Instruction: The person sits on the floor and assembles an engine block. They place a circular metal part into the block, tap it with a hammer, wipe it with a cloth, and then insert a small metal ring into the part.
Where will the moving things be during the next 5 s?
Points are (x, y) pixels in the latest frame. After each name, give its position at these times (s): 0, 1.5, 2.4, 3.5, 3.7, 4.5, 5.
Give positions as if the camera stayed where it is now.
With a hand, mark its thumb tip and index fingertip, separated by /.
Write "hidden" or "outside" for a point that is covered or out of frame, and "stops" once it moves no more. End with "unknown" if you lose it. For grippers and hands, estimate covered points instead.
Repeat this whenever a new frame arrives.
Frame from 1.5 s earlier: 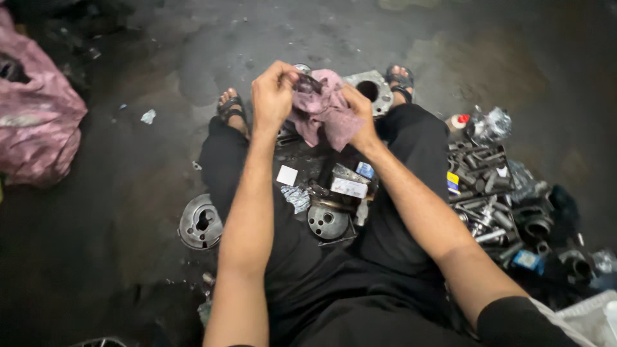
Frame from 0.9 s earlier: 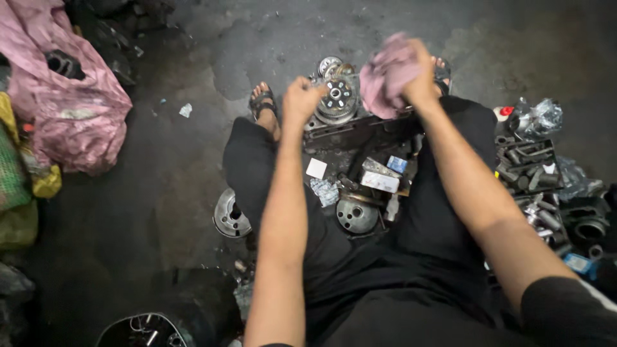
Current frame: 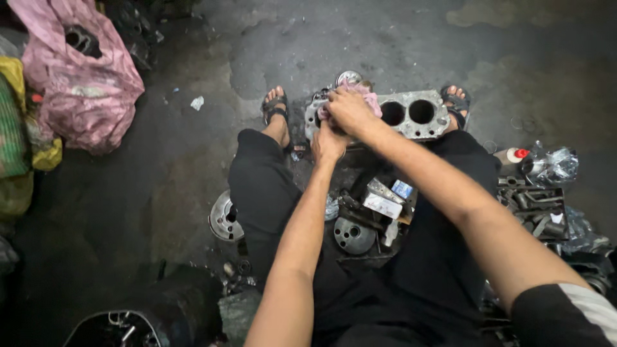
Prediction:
pink cloth rag: (361, 98) (357, 115) (357, 143) (359, 155) (376, 102) (392, 107) (409, 117)
left hand: (356, 128)/(327, 111) (356, 132)/(337, 103) (351, 133)/(336, 100) (353, 129)/(335, 100) (359, 132)/(334, 102) (354, 149)/(323, 121) (364, 137)/(327, 106)
right hand: (333, 114)/(329, 106) (365, 138)/(351, 126) (364, 135)/(356, 122) (363, 135)/(354, 123) (393, 96)/(396, 83) (407, 88)/(407, 82) (409, 94)/(416, 79)

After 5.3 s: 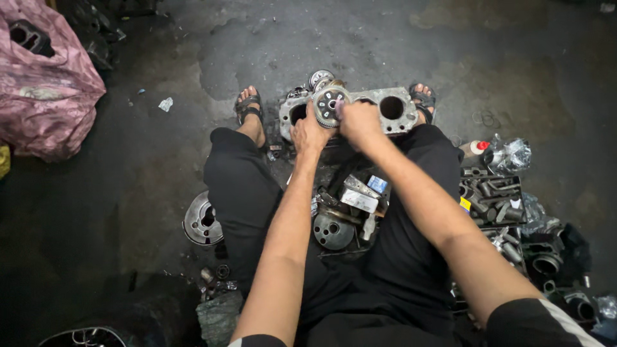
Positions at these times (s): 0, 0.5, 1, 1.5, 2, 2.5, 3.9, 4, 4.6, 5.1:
pink cloth rag: (341, 109) (355, 136) (359, 107) (344, 70) (368, 180) (468, 100) (383, 179) stops
round metal cover plate: hidden hidden hidden hidden hidden (293, 89) (331, 103) stops
left hand: (336, 128)/(309, 96) (339, 130)/(310, 97) (316, 117)/(310, 92) (337, 134)/(311, 100) (333, 133)/(309, 101) (275, 56)/(293, 64) (334, 116)/(323, 90) (333, 116)/(323, 87) (337, 115)/(323, 83) (332, 119)/(322, 82)
right hand: (345, 119)/(345, 114) (349, 115)/(348, 107) (319, 111)/(321, 105) (356, 87)/(350, 72) (355, 163)/(351, 163) (501, 107)/(505, 91) (404, 175)/(412, 160) stops

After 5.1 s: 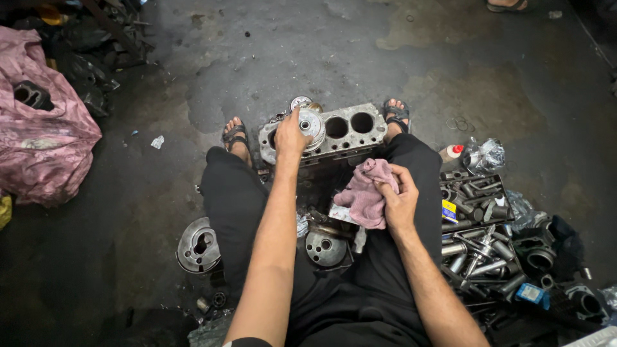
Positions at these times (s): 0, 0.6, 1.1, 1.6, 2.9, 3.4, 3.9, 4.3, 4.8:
pink cloth rag: (367, 192) (369, 192) (368, 193) (342, 177) (463, 241) stops
red and white plastic packet: hidden hidden hidden outside outside outside (535, 190) (372, 142) (342, 130)
left hand: (311, 139)/(297, 106) (311, 140)/(299, 107) (308, 141)/(297, 109) (350, 167)/(369, 159) unknown
right hand: (379, 183)/(384, 168) (379, 182)/(385, 168) (379, 183)/(384, 168) (343, 203)/(359, 176) outside outside (501, 167)/(496, 155) (361, 120)/(349, 105) (356, 126)/(360, 120)

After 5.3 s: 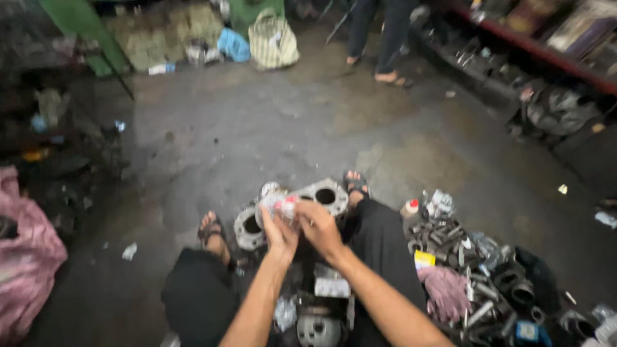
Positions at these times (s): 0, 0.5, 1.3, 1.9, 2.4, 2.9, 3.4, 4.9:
red and white plastic packet: (283, 207) (287, 213) (307, 224) (302, 220) (311, 220) (282, 228) (292, 240) hidden
left hand: (261, 207)/(286, 197) (271, 201)/(287, 202) (306, 213)/(314, 209) (315, 221)/(301, 200) (322, 235)/(314, 206) (290, 206)/(287, 209) (284, 209)/(289, 221) (311, 216)/(305, 212)
right hand: (299, 214)/(297, 204) (305, 210)/(312, 200) (314, 209)/(315, 198) (312, 213)/(306, 206) (323, 216)/(303, 210) (332, 200)/(313, 198) (333, 195)/(306, 193) (331, 196)/(301, 194)

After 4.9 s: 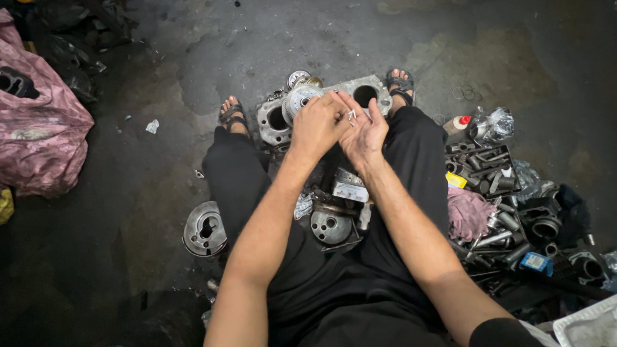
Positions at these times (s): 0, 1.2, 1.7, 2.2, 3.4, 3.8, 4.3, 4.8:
left hand: (348, 119)/(342, 114) (314, 122)/(311, 120) (289, 107)/(288, 102) (284, 107)/(281, 103) (283, 109)/(283, 104) (284, 110)/(286, 106) (292, 94)/(290, 89) (300, 86)/(304, 80)
right hand: (375, 98)/(339, 91) (320, 121)/(321, 118) (314, 109)/(320, 105) (305, 110)/(311, 106) (313, 107)/(318, 102) (311, 112)/(313, 105) (339, 88)/(334, 89) (375, 88)/(365, 91)

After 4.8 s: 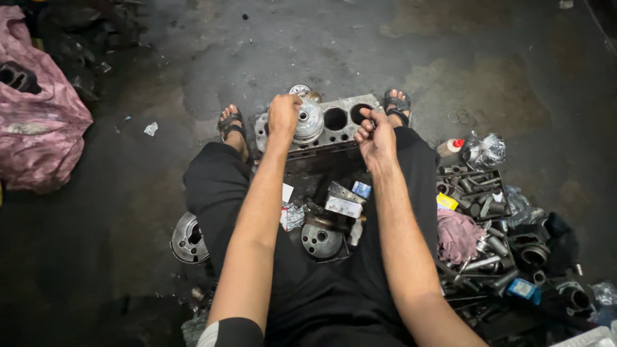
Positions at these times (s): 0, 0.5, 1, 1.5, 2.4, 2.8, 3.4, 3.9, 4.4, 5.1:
handful of small metal rivets: hidden hidden (362, 129) (341, 132) (351, 127) (353, 127) (348, 129) (348, 128) (341, 131) hidden
left hand: (299, 100)/(303, 95) (300, 99)/(303, 99) (322, 89)/(320, 79) (338, 127)/(338, 121) (291, 104)/(297, 103) (297, 99)/(303, 89) (301, 110)/(299, 110) (299, 121)/(297, 114) (341, 135)/(341, 123) (308, 93)/(304, 88)
right hand: (371, 107)/(362, 109) (369, 106)/(358, 109) (371, 107)/(352, 107) (349, 107)/(328, 109) (354, 104)/(343, 101) (356, 105)/(345, 103) (352, 106)/(342, 105) (352, 107)/(342, 107) (343, 110)/(327, 110) (343, 111)/(340, 102)

